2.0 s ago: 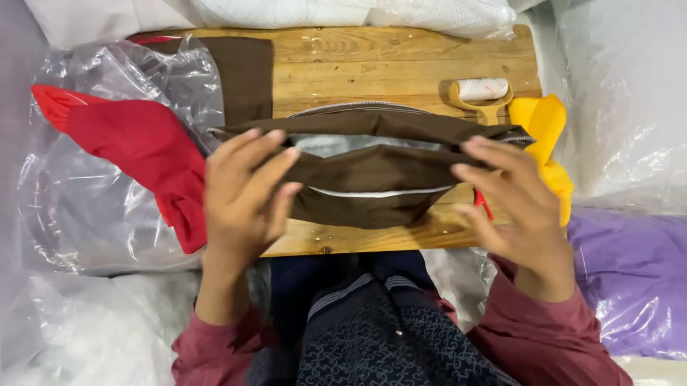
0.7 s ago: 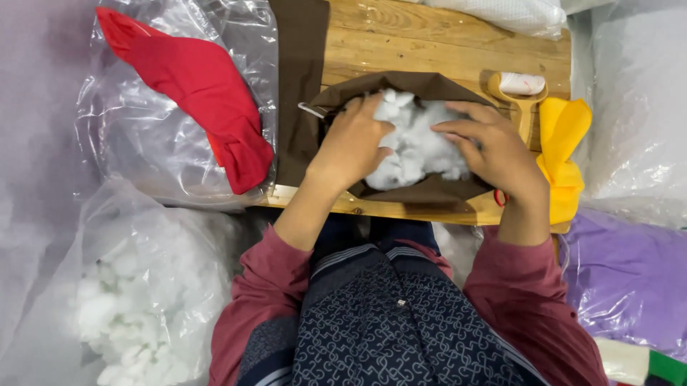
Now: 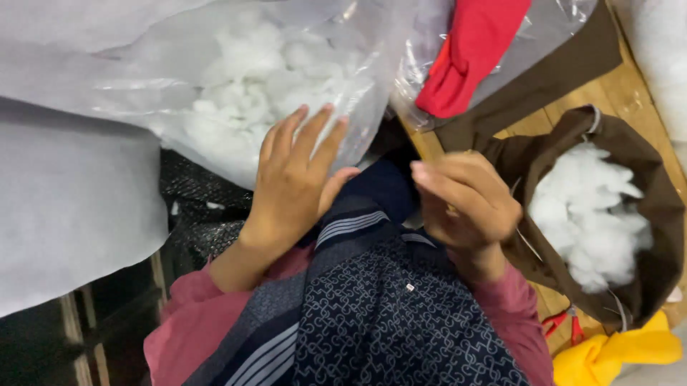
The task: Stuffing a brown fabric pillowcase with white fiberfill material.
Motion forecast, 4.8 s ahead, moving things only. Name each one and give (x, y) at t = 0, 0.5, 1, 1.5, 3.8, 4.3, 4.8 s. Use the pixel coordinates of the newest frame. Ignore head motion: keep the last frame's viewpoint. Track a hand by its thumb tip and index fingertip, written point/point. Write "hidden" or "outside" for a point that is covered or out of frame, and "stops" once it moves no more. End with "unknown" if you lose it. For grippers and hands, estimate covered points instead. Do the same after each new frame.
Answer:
clump of white fiberfill: hidden (273, 88) (295, 83) (311, 119) (585, 288) (592, 289) (619, 299)
left hand: (358, 166)/(343, 121) (341, 227)/(341, 192) (285, 142)/(270, 117) (343, 153)/(322, 112) (363, 184)/(374, 180) (354, 194)/(351, 192) (355, 193)/(358, 193)
right hand: (424, 182)/(420, 174) (302, 136)/(277, 113) (325, 123)/(307, 112) (315, 166)/(311, 145) (599, 350)/(612, 345) (599, 321)/(607, 327) (616, 371)/(626, 334)

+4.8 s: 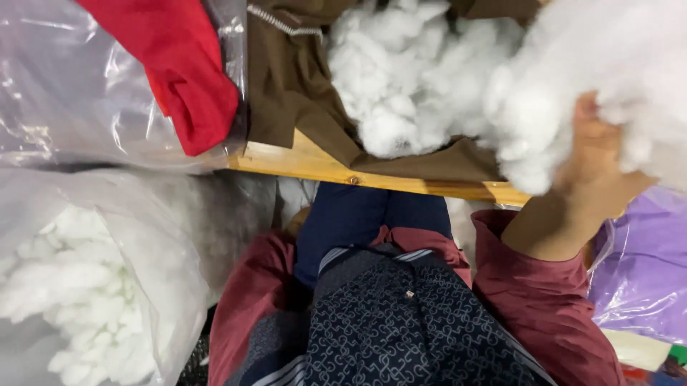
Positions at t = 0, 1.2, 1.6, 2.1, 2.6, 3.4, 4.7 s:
brown fabric pillowcase: (419, 91) (419, 91) (419, 91) (453, 62) outside outside outside
clump of white fiberfill: (596, 80) (639, 97) (504, 61) (481, 10) outside outside outside
left hand: (301, 219)/(303, 216) (603, 310)/outside (533, 123)/(506, 32) (485, 46)/outside outside outside outside
right hand: (667, 150)/(643, 98) (545, 162)/(587, 71) (497, 149)/(560, 38) outside outside outside outside

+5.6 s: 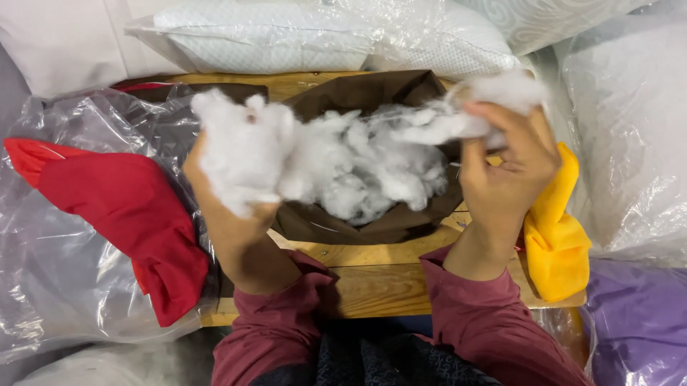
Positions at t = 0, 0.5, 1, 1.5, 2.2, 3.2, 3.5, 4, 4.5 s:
clump of white fiberfill: (255, 150) (359, 157) (321, 148) (333, 162) (296, 144) (327, 146) (366, 176) (330, 150) (303, 148)
left hand: (317, 157)/(303, 120) (347, 169)/(352, 146) (327, 156)/(318, 137) (353, 188)/(333, 149) (306, 170)/(287, 112) (358, 167)/(329, 116) (381, 193)/(359, 167) (346, 180)/(327, 120) (338, 174)/(324, 115)
right hand: (476, 137)/(461, 108) (379, 190)/(367, 191) (423, 147)/(418, 123) (389, 165)/(384, 176) (378, 180)/(373, 164) (418, 141)/(416, 145) (405, 157)/(402, 172) (399, 149)/(397, 121) (435, 132)/(430, 135)

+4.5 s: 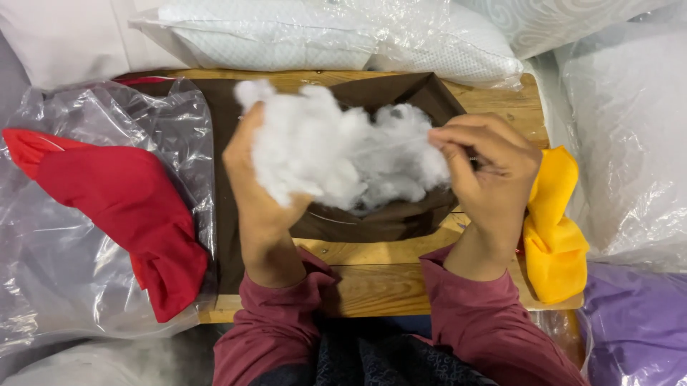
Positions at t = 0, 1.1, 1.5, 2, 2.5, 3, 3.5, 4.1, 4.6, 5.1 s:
clump of white fiberfill: (306, 145) (330, 144) (314, 121) (360, 143) (287, 126) (376, 172) (311, 140) (350, 160) (289, 144) (360, 179)
left hand: (342, 170)/(328, 112) (336, 169)/(329, 107) (333, 140)/(301, 82) (376, 163)/(363, 127) (295, 162)/(280, 107) (388, 188)/(382, 153) (307, 159)/(297, 114) (352, 175)/(348, 131) (304, 155)/(295, 122) (374, 169)/(371, 149)
right hand: (437, 131)/(432, 134) (435, 143)/(434, 144) (382, 162)/(373, 140) (393, 161)/(400, 139) (473, 131)/(465, 132) (400, 166)/(392, 145) (445, 137)/(429, 99) (383, 175)/(397, 159) (470, 134)/(484, 138) (418, 159)/(412, 154)

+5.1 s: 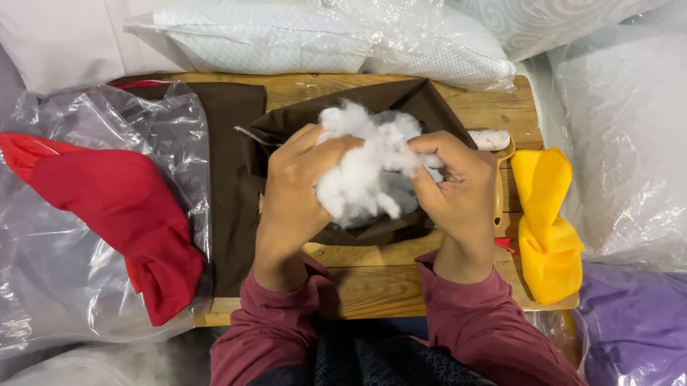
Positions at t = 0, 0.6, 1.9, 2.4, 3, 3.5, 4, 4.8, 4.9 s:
clump of white fiberfill: (356, 177) (351, 166) (331, 155) (329, 165) (348, 160) (268, 145) (349, 151) (370, 156) (366, 158)
left hand: (370, 167)/(367, 148) (368, 184)/(355, 107) (302, 162)/(325, 149) (313, 164)/(332, 134) (359, 147)/(366, 124) (281, 125)/(270, 103) (353, 141)/(361, 122) (354, 167)/(384, 137) (344, 164)/(361, 155)
right hand: (414, 158)/(408, 153) (391, 168)/(385, 121) (358, 195)/(352, 195) (360, 190)/(352, 178) (390, 173)/(372, 183) (442, 140)/(437, 138) (380, 179)/(386, 142) (390, 172)/(381, 174) (391, 169)/(386, 171)

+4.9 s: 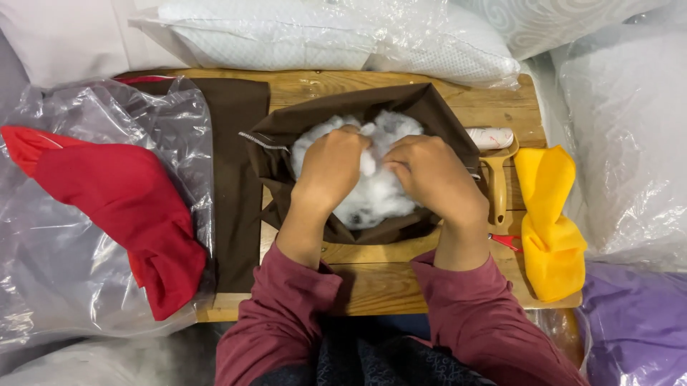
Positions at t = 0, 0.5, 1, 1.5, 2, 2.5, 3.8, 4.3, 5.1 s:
clump of white fiberfill: (367, 155) (330, 163) (349, 151) (240, 141) (343, 149) (369, 153) (279, 151) (332, 148) (362, 157)
left hand: (345, 162)/(362, 153) (309, 165)/(335, 145) (365, 133)/(359, 123) (253, 113)/(249, 114) (355, 123)/(351, 130) (402, 184)/(381, 118) (304, 137)/(309, 132) (314, 149)/(327, 151) (385, 162)/(378, 94)
right hand: (393, 166)/(387, 169) (391, 156)/(382, 150) (373, 187)/(388, 149) (428, 147)/(424, 130) (383, 170)/(378, 175) (426, 140)/(429, 143) (477, 131)/(470, 123) (416, 155)/(406, 147) (383, 171)/(381, 143)

